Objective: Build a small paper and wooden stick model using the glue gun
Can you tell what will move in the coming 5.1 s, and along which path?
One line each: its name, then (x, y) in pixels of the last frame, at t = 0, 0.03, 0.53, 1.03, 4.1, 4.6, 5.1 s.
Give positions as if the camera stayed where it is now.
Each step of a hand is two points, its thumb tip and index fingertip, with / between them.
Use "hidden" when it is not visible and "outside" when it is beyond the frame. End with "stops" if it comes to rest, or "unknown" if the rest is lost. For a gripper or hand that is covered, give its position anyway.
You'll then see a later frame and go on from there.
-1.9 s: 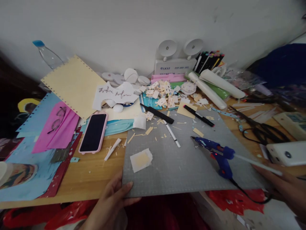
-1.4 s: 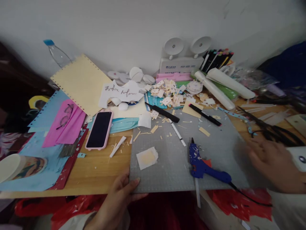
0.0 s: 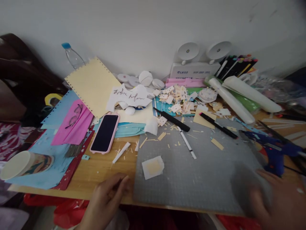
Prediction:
blue hot glue gun: (274, 147) (274, 147) (274, 147) (274, 143) (270, 147) (267, 143) (263, 144)
white tissue piece with yellow square: (153, 167) (153, 167) (154, 167) (159, 167) (153, 166) stops
left hand: (132, 180)/(130, 190) (132, 180)/(132, 188) (142, 179)/(148, 167) (162, 168)/(171, 161) unknown
right hand: (248, 180)/(249, 161) (243, 177)/(246, 158) (226, 153)/(233, 141) (265, 152)/(279, 155) (263, 159)/(269, 155) (263, 158)/(276, 154) (207, 178)/(211, 185)

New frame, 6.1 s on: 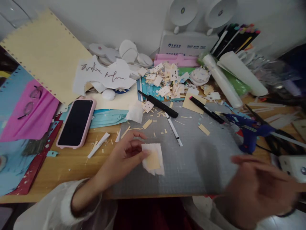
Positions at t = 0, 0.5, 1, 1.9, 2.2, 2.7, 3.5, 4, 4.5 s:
blue hot glue gun: (249, 128) hidden hidden (179, 142) (175, 143) (173, 145) (174, 145) (178, 143) (183, 142)
left hand: (150, 152)/(146, 141) (139, 159)/(143, 148) (144, 177)/(150, 161) (143, 174)/(148, 161) stops

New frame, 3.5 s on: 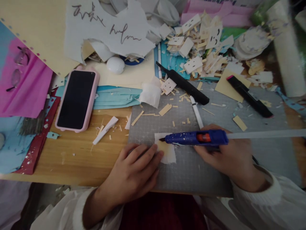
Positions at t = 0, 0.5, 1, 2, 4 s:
blue hot glue gun: (198, 138) (205, 136) (213, 137) (195, 141) (277, 128)
left hand: (156, 168)/(164, 155) (156, 168)/(164, 155) (155, 167)/(164, 155) (155, 169)/(163, 158) (162, 153)/(158, 130)
right hand: (197, 138)/(199, 133) (203, 136)/(206, 131) (210, 135)/(213, 132) (192, 140)/(195, 135) unknown

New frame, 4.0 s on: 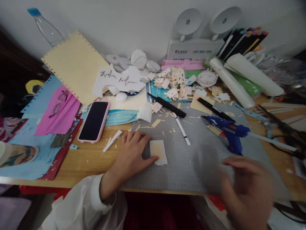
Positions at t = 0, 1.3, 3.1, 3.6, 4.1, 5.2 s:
white tissue piece with yellow square: (158, 152) (158, 153) (157, 146) (160, 146) (159, 150) (160, 153)
left hand: (157, 156)/(152, 138) (149, 143)/(150, 145) unknown

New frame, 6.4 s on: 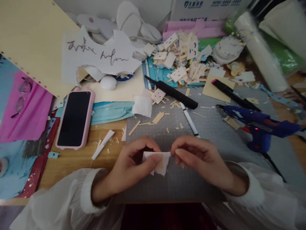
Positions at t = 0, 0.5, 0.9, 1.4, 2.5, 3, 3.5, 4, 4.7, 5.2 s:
white tissue piece with yellow square: (159, 162) (151, 147) (168, 147) (171, 152) (170, 151) (169, 145) (170, 146) (171, 148) (173, 179) (165, 191)
left hand: (162, 155)/(160, 158) (148, 135)/(146, 136) (158, 151)/(154, 149) (163, 154)/(156, 154) (163, 165)/(167, 164) (158, 152)/(162, 148) (161, 155)/(166, 153) (161, 155)/(159, 158) (168, 175)/(162, 169) (169, 176)/(166, 173)
right hand: (173, 150)/(173, 156) (197, 132)/(197, 149) (173, 149)/(178, 153) (171, 155)/(172, 150) (170, 154)/(169, 150) (172, 156)/(173, 138) (167, 155)/(172, 131) (165, 157)/(168, 133) (173, 173)/(178, 170) (172, 183)/(176, 187)

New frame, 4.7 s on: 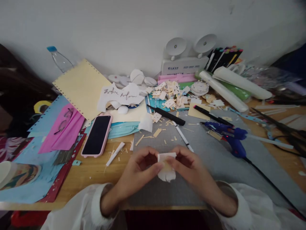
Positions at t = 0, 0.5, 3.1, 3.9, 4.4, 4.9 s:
blue hot glue gun: (229, 133) (229, 133) (232, 154) (187, 160) (187, 158) (185, 151)
white tissue piece with yellow square: (167, 166) (162, 178) (156, 153) stops
left hand: (163, 162)/(160, 161) (164, 164)/(164, 167) (155, 179)/(159, 170) (153, 180)/(155, 178) stops
right hand: (166, 158)/(172, 163) (166, 168)/(171, 177) (213, 162)/(222, 156) (189, 163)/(191, 160) (189, 161)/(192, 159) (187, 153)/(190, 150)

